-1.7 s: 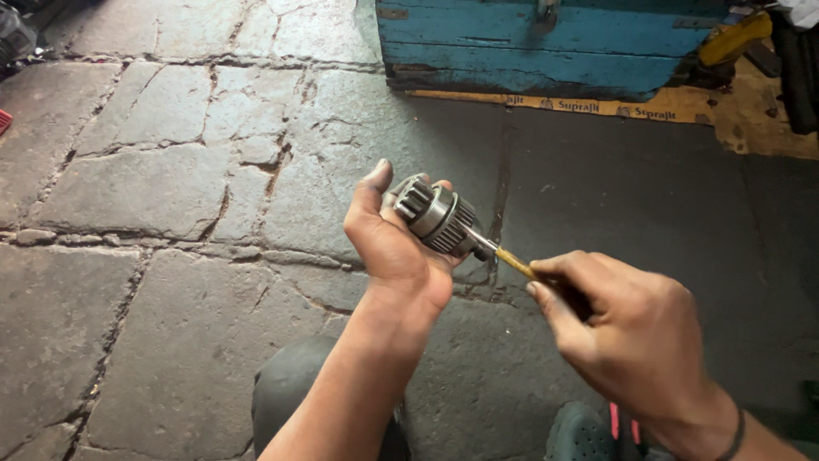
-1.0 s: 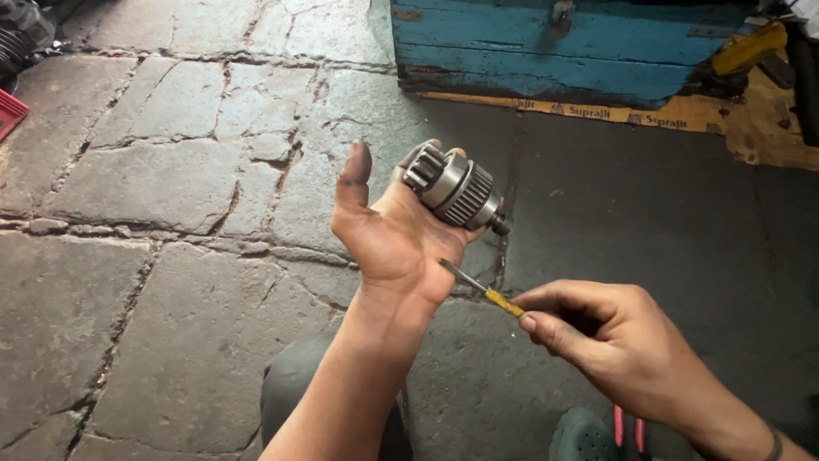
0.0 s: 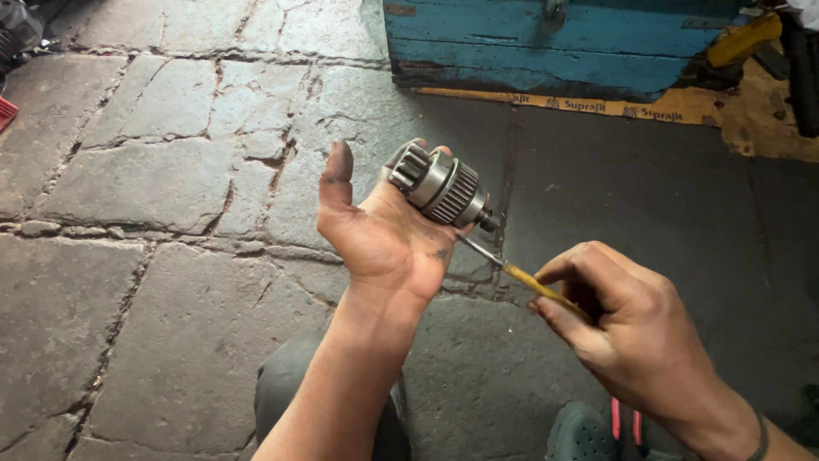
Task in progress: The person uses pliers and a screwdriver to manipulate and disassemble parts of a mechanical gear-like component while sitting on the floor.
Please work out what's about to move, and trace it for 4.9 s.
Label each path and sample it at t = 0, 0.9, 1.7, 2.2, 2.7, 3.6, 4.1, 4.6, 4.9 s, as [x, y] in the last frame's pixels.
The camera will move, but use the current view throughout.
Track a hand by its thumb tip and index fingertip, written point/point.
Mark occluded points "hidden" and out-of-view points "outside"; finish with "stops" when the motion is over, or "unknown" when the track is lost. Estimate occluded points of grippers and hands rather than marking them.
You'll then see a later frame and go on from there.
metal starter gear assembly: [439, 186] [434, 189] [423, 214] [434, 203] [441, 203] [436, 211] [501, 301] [505, 289] [457, 233]
yellow-shafted screwdriver with green handle: [550, 296] [547, 344] [560, 296] [540, 331] [563, 284] [594, 287] [621, 253] [605, 263] [571, 278]
left hand: [332, 151]/[423, 141] [334, 154]/[413, 144] [352, 167]/[405, 178] [341, 164]/[412, 163] [351, 152]/[424, 157] [365, 148]/[433, 160] [359, 265]/[529, 292] [392, 222]/[529, 281] [362, 151]/[480, 180]
right hand: [529, 308]/[541, 290] [543, 350]/[547, 346] [548, 299]/[550, 289] [540, 326]/[532, 326] [565, 287]/[546, 281] [591, 256]/[562, 240] [619, 263]/[585, 256] [605, 264]/[578, 254] [567, 301]/[556, 247]

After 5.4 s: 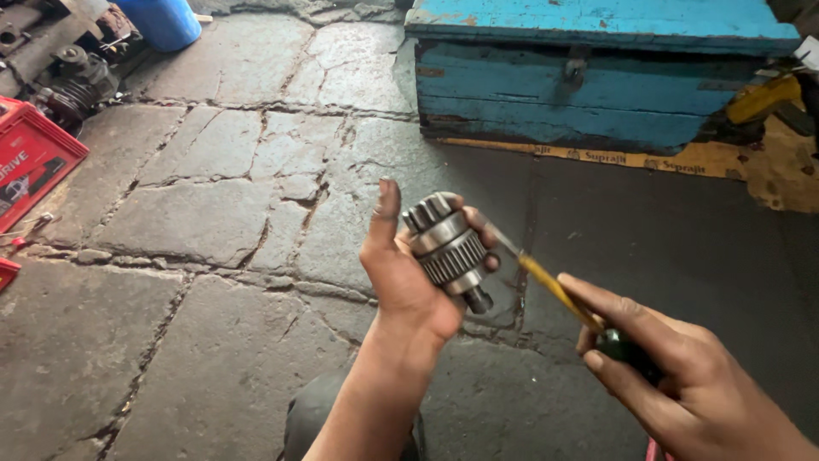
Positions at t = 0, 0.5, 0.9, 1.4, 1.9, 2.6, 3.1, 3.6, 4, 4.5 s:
metal starter gear assembly: [447, 251] [404, 240] [395, 240] [394, 238] [418, 240] [584, 416] [583, 391] [587, 361] [579, 350] [595, 385]
yellow-shafted screwdriver with green handle: [571, 305] [565, 337] [558, 348] [559, 346] [585, 278] [577, 298] [648, 298] [698, 342] [721, 364] outside
left hand: [380, 185]/[452, 205] [366, 196]/[387, 203] [351, 204]/[391, 209] [346, 204]/[387, 207] [361, 199]/[391, 200] outside/[617, 379] [609, 370]/[608, 314] [608, 313]/[611, 307] [608, 325]/[596, 317] [605, 336]/[625, 341]
right hand: [590, 368]/[578, 293] [592, 389]/[571, 337] [597, 392]/[566, 344] [604, 386]/[568, 345] [567, 325]/[560, 311] [598, 397]/[597, 393] [616, 350]/[608, 323] [685, 407]/[704, 327] [723, 441]/[732, 354] outside

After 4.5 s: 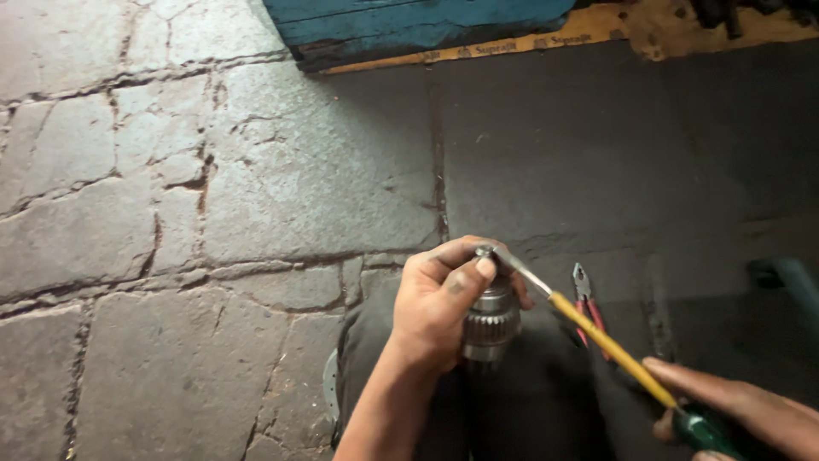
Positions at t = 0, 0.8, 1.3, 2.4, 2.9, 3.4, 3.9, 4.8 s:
yellow-shafted screwdriver with green handle: [627, 362] [590, 388] [615, 395] [655, 390] [649, 396] [655, 390] [648, 390] [624, 389]
left hand: [488, 260]/[510, 258] [478, 258]/[504, 263] [506, 278]/[526, 279] [501, 263]/[524, 264] [477, 262]/[511, 264] [476, 265]/[511, 264] [482, 265]/[513, 270] [484, 266]/[516, 273]
right hand: [683, 440]/[647, 365] [668, 446]/[641, 408] outside/[644, 408] outside/[681, 389] outside/[679, 398] outside/[683, 386] [700, 450]/[672, 385] [672, 458]/[649, 388]

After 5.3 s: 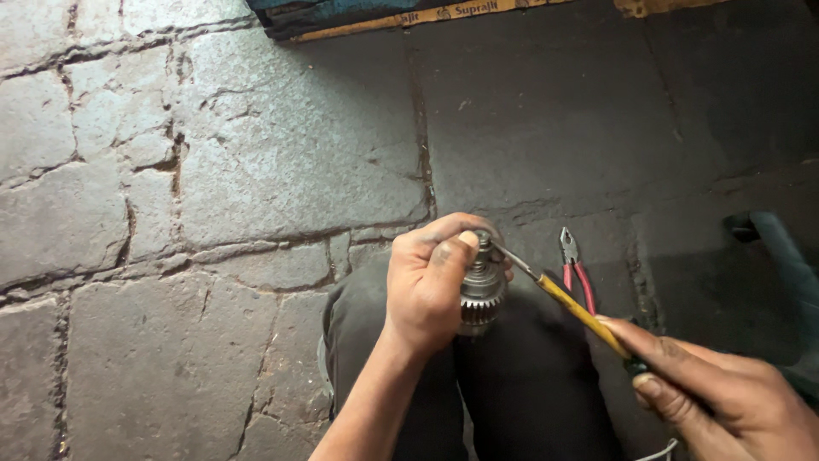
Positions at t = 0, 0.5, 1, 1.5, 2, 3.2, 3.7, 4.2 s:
metal starter gear assembly: [477, 288] [477, 292] [479, 296] [481, 296] [514, 299] [452, 282] [464, 292] [466, 292]
yellow-shafted screwdriver with green handle: [601, 332] [601, 336] [608, 332] [615, 330] [583, 328] [622, 354] [605, 369] [587, 375]
left hand: [467, 237]/[499, 244] [468, 241]/[498, 250] [472, 250]/[502, 260] [471, 254]/[503, 259] [513, 276]/[532, 281] [471, 257]/[473, 246] stops
right hand: [638, 387]/[622, 330] [641, 380]/[616, 329] [649, 373]/[620, 322] [657, 370]/[620, 325] [639, 379]/[593, 331] [650, 413]/[638, 342] [640, 424]/[623, 356] [618, 436]/[600, 375]

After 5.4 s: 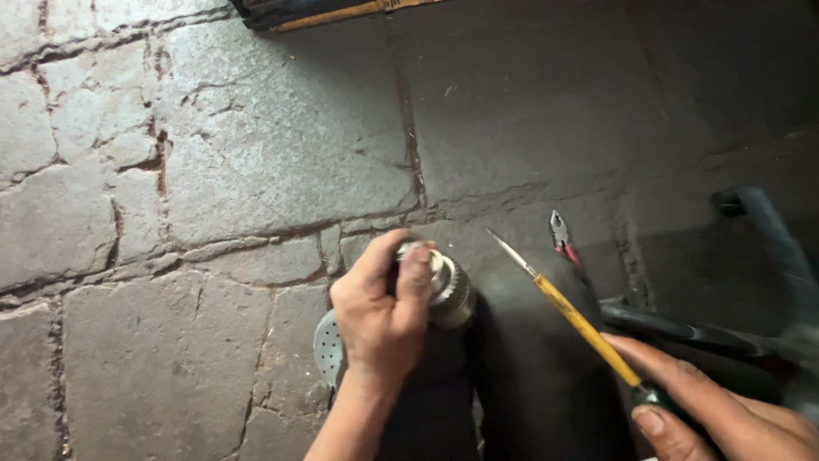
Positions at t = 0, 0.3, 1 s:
metal starter gear assembly: [439, 284] [441, 292] [421, 279]
yellow-shafted screwdriver with green handle: [607, 352] [588, 352] [585, 261]
right hand: [633, 399]/[630, 340] [611, 400]/[606, 343] [580, 274]/[590, 263]

